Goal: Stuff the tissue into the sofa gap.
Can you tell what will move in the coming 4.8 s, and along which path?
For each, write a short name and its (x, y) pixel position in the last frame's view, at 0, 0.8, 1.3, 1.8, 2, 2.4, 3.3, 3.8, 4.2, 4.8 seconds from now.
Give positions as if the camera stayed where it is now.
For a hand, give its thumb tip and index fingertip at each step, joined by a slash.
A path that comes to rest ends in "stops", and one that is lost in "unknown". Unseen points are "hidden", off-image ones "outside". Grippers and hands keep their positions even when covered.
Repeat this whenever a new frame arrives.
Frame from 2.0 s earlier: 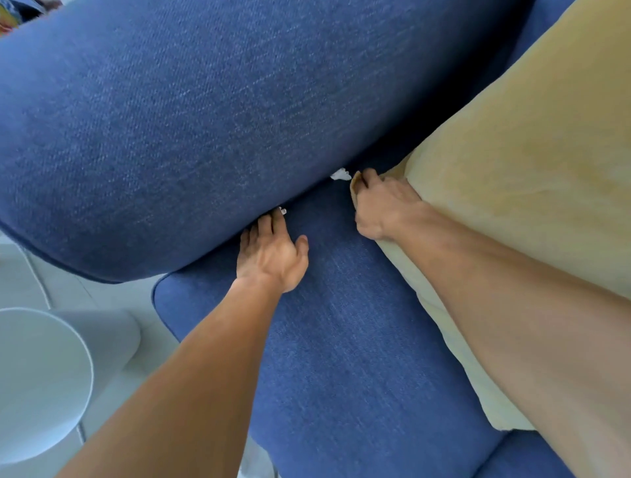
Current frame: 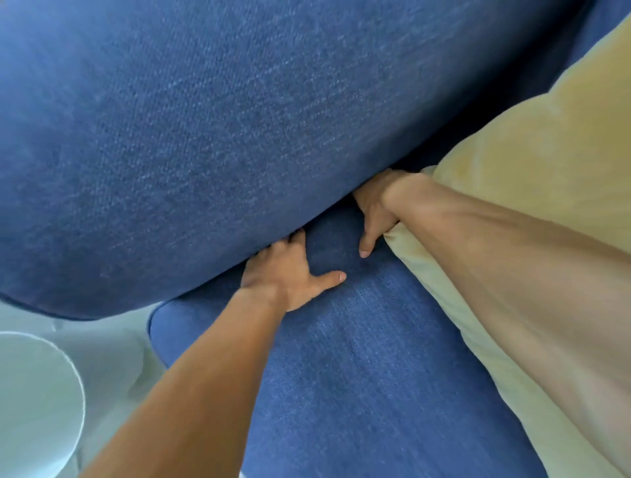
crumpled white tissue: hidden (404, 115) hidden hidden hidden hidden outside outside hidden hidden
left hand: (347, 274)/(301, 224) (263, 166)/(284, 156) unknown
right hand: (356, 258)/(359, 199) (452, 123)/(412, 109) unknown

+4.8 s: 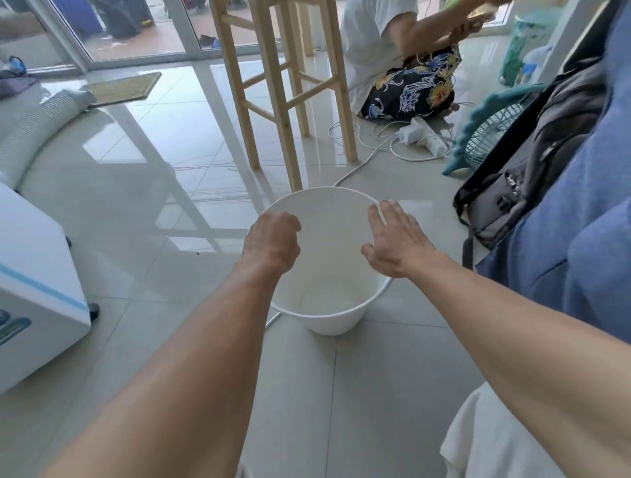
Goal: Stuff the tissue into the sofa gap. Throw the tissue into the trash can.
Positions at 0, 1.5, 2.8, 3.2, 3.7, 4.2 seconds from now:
left hand: (282, 235)/(298, 220) (283, 138)/(250, 100) unknown
right hand: (365, 241)/(374, 203) (357, 122)/(379, 69) unknown

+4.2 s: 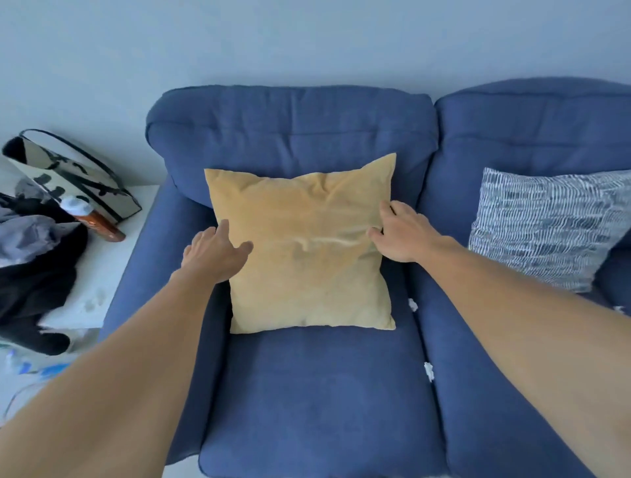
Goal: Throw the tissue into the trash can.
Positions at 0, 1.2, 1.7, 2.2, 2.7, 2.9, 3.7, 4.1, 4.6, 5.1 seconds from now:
yellow pillow: (306, 246) (331, 292) (332, 369) (332, 376) (325, 334) stops
left hand: (249, 240)/(228, 228) (276, 256)/(247, 256) (281, 324)/(253, 325) (277, 298)/(252, 295) (303, 254)/(291, 245) (311, 257)/(303, 245) (315, 272)/(303, 252) (317, 273)/(305, 253) (314, 273)/(303, 255) (290, 253)/(293, 253)
right hand: (369, 227)/(383, 204) (367, 266)/(385, 259) (371, 341)/(394, 337) (373, 296)/(396, 283) (353, 254)/(363, 238) (346, 256)/(353, 241) (332, 278)/(339, 249) (332, 278)/(337, 251) (333, 273)/(340, 254) (351, 255)/(349, 258)

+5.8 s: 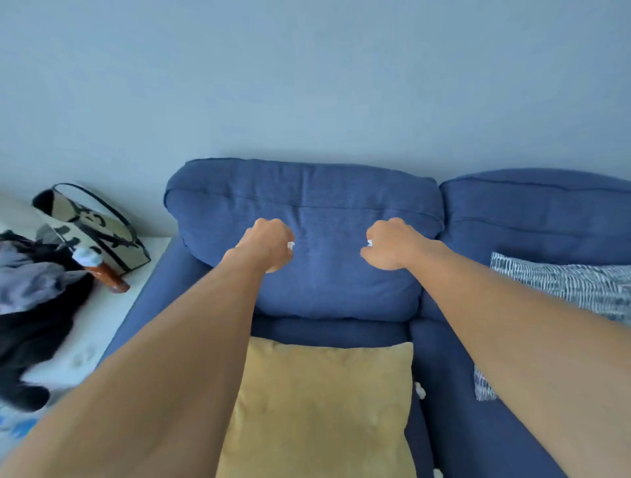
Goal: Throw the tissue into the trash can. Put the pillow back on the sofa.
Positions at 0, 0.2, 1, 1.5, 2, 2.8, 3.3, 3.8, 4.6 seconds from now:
crumpled white tissue: (291, 244) (274, 242) hidden hidden hidden hidden outside hidden hidden
crumpled white tissue: (370, 242) (372, 222) (121, 321) hidden hidden outside outside hidden hidden
left hand: (284, 243)/(287, 250) (267, 241)/(279, 249) outside unknown
right hand: (372, 248)/(377, 255) (390, 222)/(393, 227) (170, 310)/(159, 289) unknown

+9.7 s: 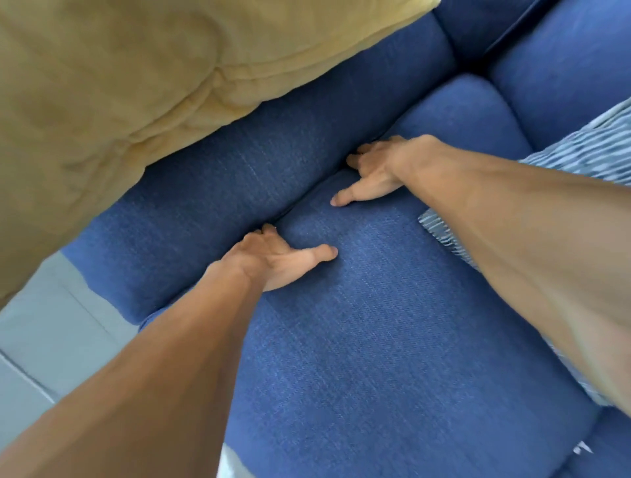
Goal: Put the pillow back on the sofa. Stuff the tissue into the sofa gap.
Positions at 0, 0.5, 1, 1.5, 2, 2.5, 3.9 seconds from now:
left hand: (336, 249)/(276, 235) (343, 249)/(293, 222) (342, 251)/(294, 220) (273, 230)/(284, 230) unknown
right hand: (331, 199)/(349, 158) (336, 207)/(354, 163) (327, 214)/(349, 172) (406, 159)/(380, 154) unknown

